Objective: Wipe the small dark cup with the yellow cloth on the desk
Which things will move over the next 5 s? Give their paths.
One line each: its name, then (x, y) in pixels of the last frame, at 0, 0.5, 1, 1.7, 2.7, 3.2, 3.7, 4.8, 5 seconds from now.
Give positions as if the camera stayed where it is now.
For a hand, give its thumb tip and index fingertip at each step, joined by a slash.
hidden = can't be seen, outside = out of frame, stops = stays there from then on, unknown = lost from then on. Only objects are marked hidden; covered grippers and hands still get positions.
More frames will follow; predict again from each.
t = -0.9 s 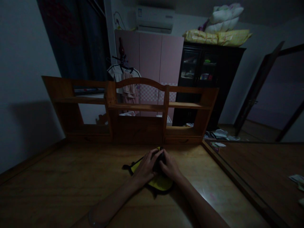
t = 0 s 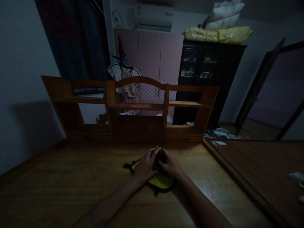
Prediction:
small dark cup: (158, 161) (158, 160) (157, 161) (158, 161) (158, 161) (155, 161) (163, 173) (157, 162) (157, 161)
yellow cloth with dark edging: (157, 176) (157, 176) (156, 177) (157, 177) (157, 176) (161, 176) (161, 186) (155, 176) (154, 175)
left hand: (157, 168)/(160, 148) (159, 168)/(159, 147) (159, 168)/(159, 147) (160, 169)/(160, 147) (161, 170)/(160, 150) (160, 170)/(156, 149) (165, 189)/(167, 159) (159, 169)/(157, 145) (158, 168)/(158, 145)
right hand: (161, 161)/(159, 149) (161, 162)/(158, 149) (162, 161)/(159, 149) (161, 158)/(159, 150) (162, 158)/(158, 151) (169, 145)/(161, 150) (164, 148)/(159, 152) (160, 159)/(157, 152) (160, 158)/(158, 151)

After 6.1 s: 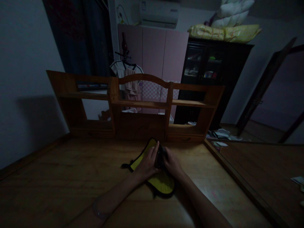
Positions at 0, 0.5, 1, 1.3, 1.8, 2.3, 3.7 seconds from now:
left hand: (161, 167)/(159, 143) (161, 168)/(160, 144) (161, 167)/(162, 145) (161, 168)/(163, 146) (161, 167)/(164, 147) (163, 166)/(161, 146) (166, 170)/(163, 151)
right hand: (163, 155)/(160, 150) (163, 158)/(161, 152) (164, 155)/(160, 151) (164, 154)/(162, 152) (164, 156)/(162, 150) (164, 153)/(164, 144) (163, 157)/(162, 154)

